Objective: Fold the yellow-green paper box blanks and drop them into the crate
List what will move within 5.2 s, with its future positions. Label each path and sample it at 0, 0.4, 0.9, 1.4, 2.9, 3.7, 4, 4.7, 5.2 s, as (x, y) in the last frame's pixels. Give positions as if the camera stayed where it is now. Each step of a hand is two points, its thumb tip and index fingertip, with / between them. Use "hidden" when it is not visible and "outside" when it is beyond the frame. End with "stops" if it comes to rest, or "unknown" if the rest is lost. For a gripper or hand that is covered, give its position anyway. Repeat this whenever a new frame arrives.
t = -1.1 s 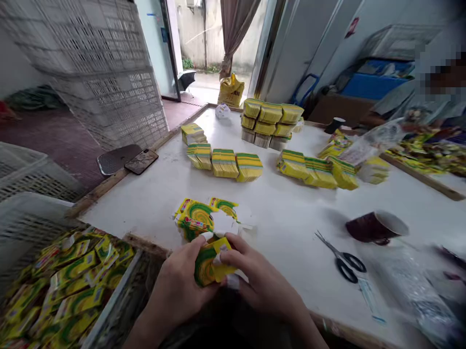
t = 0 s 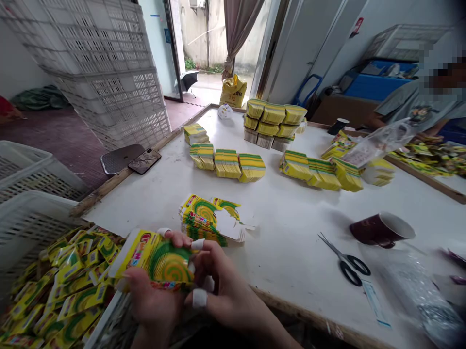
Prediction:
yellow-green paper box: (159, 262) (199, 256) (217, 265) (223, 266) hidden hidden hidden hidden hidden
yellow-green paper box: (206, 213) (206, 213) (206, 213) (206, 213) (203, 213) (177, 243) (166, 259) (199, 272) (218, 269)
left hand: (129, 271)/(169, 239) (188, 256)/(183, 250) (223, 277)/(211, 237) (225, 279)/(224, 248) unknown
right hand: (185, 302)/(188, 249) (224, 261)/(223, 265) (234, 265)/(253, 223) (218, 273)/(216, 230) (236, 229)/(231, 217) (202, 263)/(201, 230) (187, 302)/(190, 258) (223, 277)/(211, 284) (229, 252)/(209, 241)

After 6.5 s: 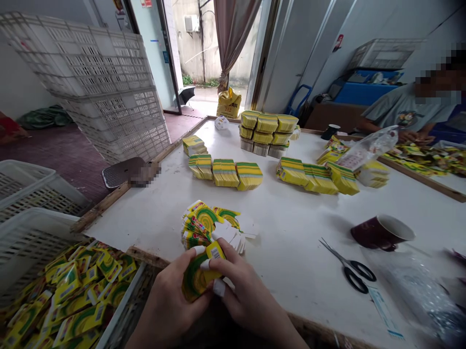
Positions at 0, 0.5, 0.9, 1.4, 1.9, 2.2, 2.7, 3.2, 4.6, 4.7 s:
yellow-green paper box: hidden hidden hidden (197, 236) (208, 237) (209, 234) (185, 246) (180, 256) (226, 281) (222, 279)
stack of yellow-green box blanks: (205, 228) (205, 228) (203, 229) (197, 241) (209, 241) (211, 238) stops
left hand: (207, 286)/(202, 249) (197, 280)/(191, 245) unknown
right hand: (221, 285)/(203, 268) (210, 282)/(197, 269) (202, 248)/(214, 214) (213, 249)/(196, 227) (225, 249)/(212, 229) (228, 247)/(213, 228) (217, 267)/(209, 229) (194, 291)/(196, 260) (223, 260)/(214, 238) (220, 263)/(212, 238)

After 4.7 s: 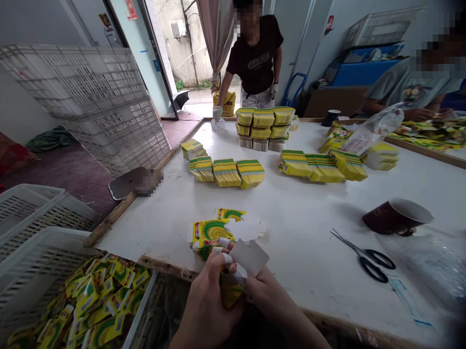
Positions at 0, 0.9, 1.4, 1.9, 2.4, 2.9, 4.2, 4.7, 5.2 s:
yellow-green paper box: (232, 282) (225, 267) (78, 265) hidden hidden hidden hidden hidden hidden
yellow-green paper box: (216, 232) (216, 232) (215, 232) (210, 238) (198, 259) (209, 248) (231, 274) (224, 273) (226, 268)
left hand: (239, 291)/(232, 259) (225, 280)/(219, 249) (83, 281)/(129, 247) (139, 271)/(172, 242) (166, 276)/(201, 243) (200, 254)/(204, 252) (237, 283)/(227, 251) (230, 274)/(221, 248) (225, 278)/(217, 249)
right hand: (228, 266)/(218, 242) (239, 278)/(226, 269) (236, 243)/(227, 226) (225, 257)/(224, 230) (207, 298)/(209, 261) (221, 272)/(221, 260) (228, 261)/(215, 245) (234, 283)/(222, 247) (239, 279)/(230, 269)

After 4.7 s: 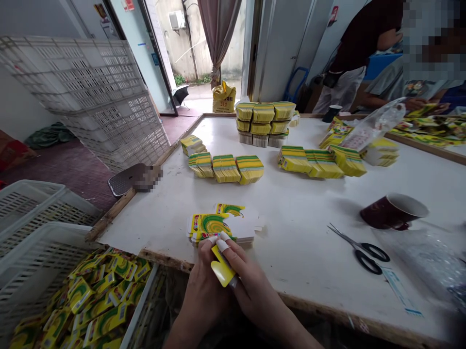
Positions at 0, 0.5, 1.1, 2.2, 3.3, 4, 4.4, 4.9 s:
yellow-green paper box: (222, 264) (224, 260) (85, 268) hidden hidden hidden hidden hidden
yellow-green paper box: (213, 226) (213, 226) (213, 226) (193, 258) (233, 272) (228, 261) (223, 267) (114, 265)
left hand: (228, 266)/(220, 241) (223, 270)/(216, 242) (106, 268)/(146, 244) (173, 273)/(204, 242) (241, 286)/(226, 245) (224, 274)/(219, 245) (225, 279)/(214, 248) (95, 284)/(133, 243)
right hand: (231, 274)/(220, 239) (237, 270)/(228, 260) (233, 238)/(223, 217) (210, 285)/(211, 258) (241, 254)/(233, 236) (240, 267)/(230, 243) (237, 277)/(229, 266) (234, 237)/(229, 219)

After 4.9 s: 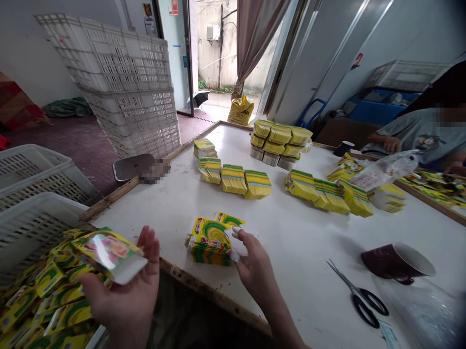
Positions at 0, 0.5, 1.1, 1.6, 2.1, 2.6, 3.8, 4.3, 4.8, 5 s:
yellow-green paper box: (109, 254) (61, 277) (61, 277) (61, 277) (61, 277) (61, 277) hidden hidden hidden hidden
yellow-green paper box: (213, 233) (216, 234) (205, 262) (216, 272) (226, 284) (219, 280) hidden hidden hidden hidden
yellow-green paper box: hidden hidden (220, 229) (220, 229) (220, 229) (220, 229) (219, 228) (219, 232) (182, 275) (205, 264)
left hand: (89, 271)/(132, 235) (129, 258)/(162, 238) (182, 273)/(204, 250) (191, 295)/(196, 242) (231, 297)/(222, 255) (224, 290)/(222, 255) (142, 243)/(157, 236) (166, 247)/(172, 237) (150, 287)/(186, 261) (184, 277)/(201, 256)
right hand: (235, 251)/(232, 231) (231, 254)/(232, 229) (206, 293)/(212, 262) (244, 274)/(230, 276) (238, 267)/(227, 249) (226, 290)/(218, 256) (237, 249)/(228, 230) (234, 250)/(230, 228) (189, 327)/(200, 266) (212, 287)/(215, 264)

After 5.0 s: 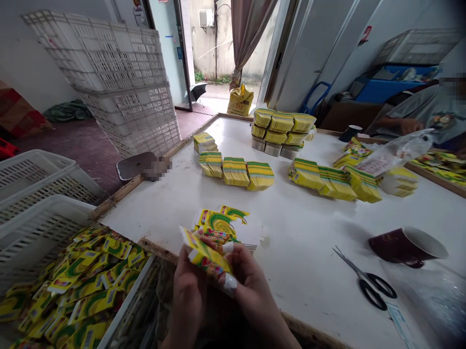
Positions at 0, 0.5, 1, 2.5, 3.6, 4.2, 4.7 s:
yellow-green paper box: (206, 256) (215, 295) (237, 285) (176, 251) hidden hidden hidden
yellow-green paper box: (220, 225) (220, 225) (220, 225) (220, 225) (186, 262) (215, 284) (230, 273)
left hand: (186, 269)/(204, 248) (213, 334)/(226, 255) (237, 298)/(233, 255) (183, 261)/(174, 240) (164, 262)/(191, 248) (170, 301)/(200, 239) (231, 287)/(227, 246)
right hand: (215, 277)/(218, 256) (235, 286)/(226, 298) (239, 265)/(235, 237) (228, 266)/(231, 235) (202, 305)/(203, 258) (244, 273)/(231, 279) (244, 258)/(233, 237)

